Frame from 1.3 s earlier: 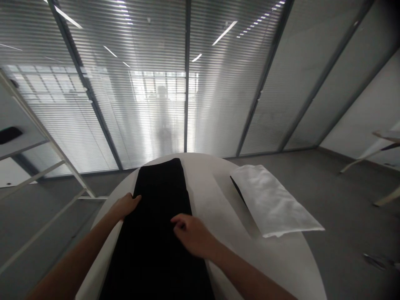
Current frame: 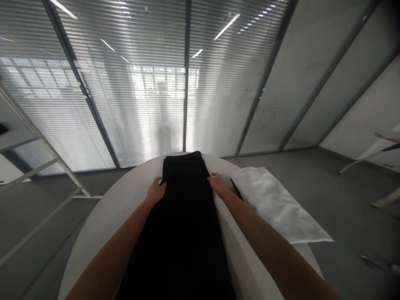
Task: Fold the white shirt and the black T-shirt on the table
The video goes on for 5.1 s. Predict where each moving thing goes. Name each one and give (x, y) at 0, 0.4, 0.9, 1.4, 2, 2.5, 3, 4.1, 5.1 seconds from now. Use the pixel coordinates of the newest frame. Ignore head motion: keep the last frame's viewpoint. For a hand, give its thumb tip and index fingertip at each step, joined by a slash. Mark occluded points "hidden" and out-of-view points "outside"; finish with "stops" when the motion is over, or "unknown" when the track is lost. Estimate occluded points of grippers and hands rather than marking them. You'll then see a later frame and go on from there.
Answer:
black T-shirt: (182, 218) (182, 230) (181, 243) (179, 255) (177, 256) (177, 249) (193, 259) (195, 280) (193, 278)
left hand: (167, 183)/(162, 177) (163, 220)/(155, 235) (155, 242)/(156, 246) (152, 277)/(150, 243) (129, 296)/(132, 262) (152, 215)/(146, 219) unknown
right hand: (207, 176)/(209, 173) (207, 219)/(205, 207) (186, 295)/(189, 282) outside (201, 280)/(197, 277) (214, 270)/(211, 256) (244, 276)/(237, 265) outside outside

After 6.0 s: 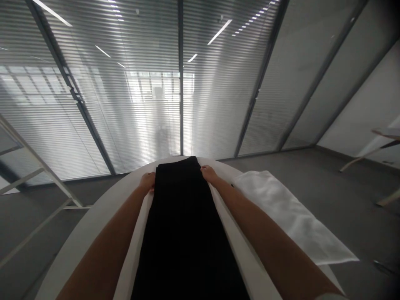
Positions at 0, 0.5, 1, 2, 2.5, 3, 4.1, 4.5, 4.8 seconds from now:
black T-shirt: (182, 227) (182, 216) (184, 217) (184, 215) (185, 233) (185, 236) (186, 237) stops
left hand: (158, 173)/(158, 177) (162, 173)/(162, 173) (161, 170)/(159, 167) (157, 166)/(157, 163) (158, 187)/(158, 185) (156, 177)/(154, 175) (153, 183)/(154, 186) (155, 187)/(155, 194) (175, 182)/(175, 178)
right hand: (201, 169)/(199, 168) (197, 167)/(197, 165) (199, 165)/(198, 163) (208, 163)/(208, 157) (200, 173)/(199, 171) (209, 167)/(208, 162) (221, 183)/(215, 185) (210, 197)/(207, 202) (191, 184)/(192, 179)

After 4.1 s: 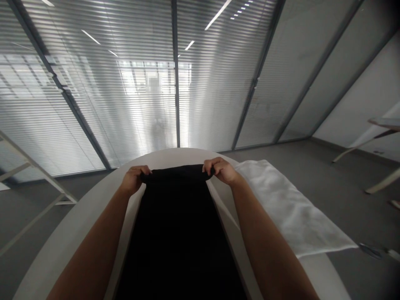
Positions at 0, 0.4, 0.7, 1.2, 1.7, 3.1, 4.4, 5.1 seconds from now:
black T-shirt: (179, 229) (178, 231) (179, 232) (178, 239) (179, 237) (176, 232) (176, 234) (176, 247)
left hand: (144, 174)/(145, 177) (146, 178)/(146, 186) (167, 172)/(168, 169) (168, 196)/(165, 180) (147, 179)/(146, 181) (141, 174)/(141, 159) (136, 180)/(141, 171) (125, 196)/(142, 184)
right hand: (216, 173)/(210, 174) (205, 187)/(201, 192) (185, 174)/(186, 169) (189, 185)/(196, 174) (199, 176)/(199, 173) (206, 159)/(206, 155) (209, 157)/(207, 156) (214, 178)/(207, 177)

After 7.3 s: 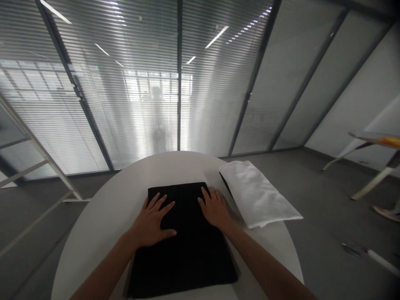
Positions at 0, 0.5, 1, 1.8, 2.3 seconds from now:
left hand: (174, 233)/(174, 203) (161, 213)/(161, 201) (145, 193)/(142, 196) (160, 191)/(151, 186) (157, 190)/(150, 176)
right hand: (201, 199)/(203, 188) (203, 204)/(206, 193) (208, 202)/(209, 191) (199, 190)/(200, 191) (208, 191)/(205, 185)

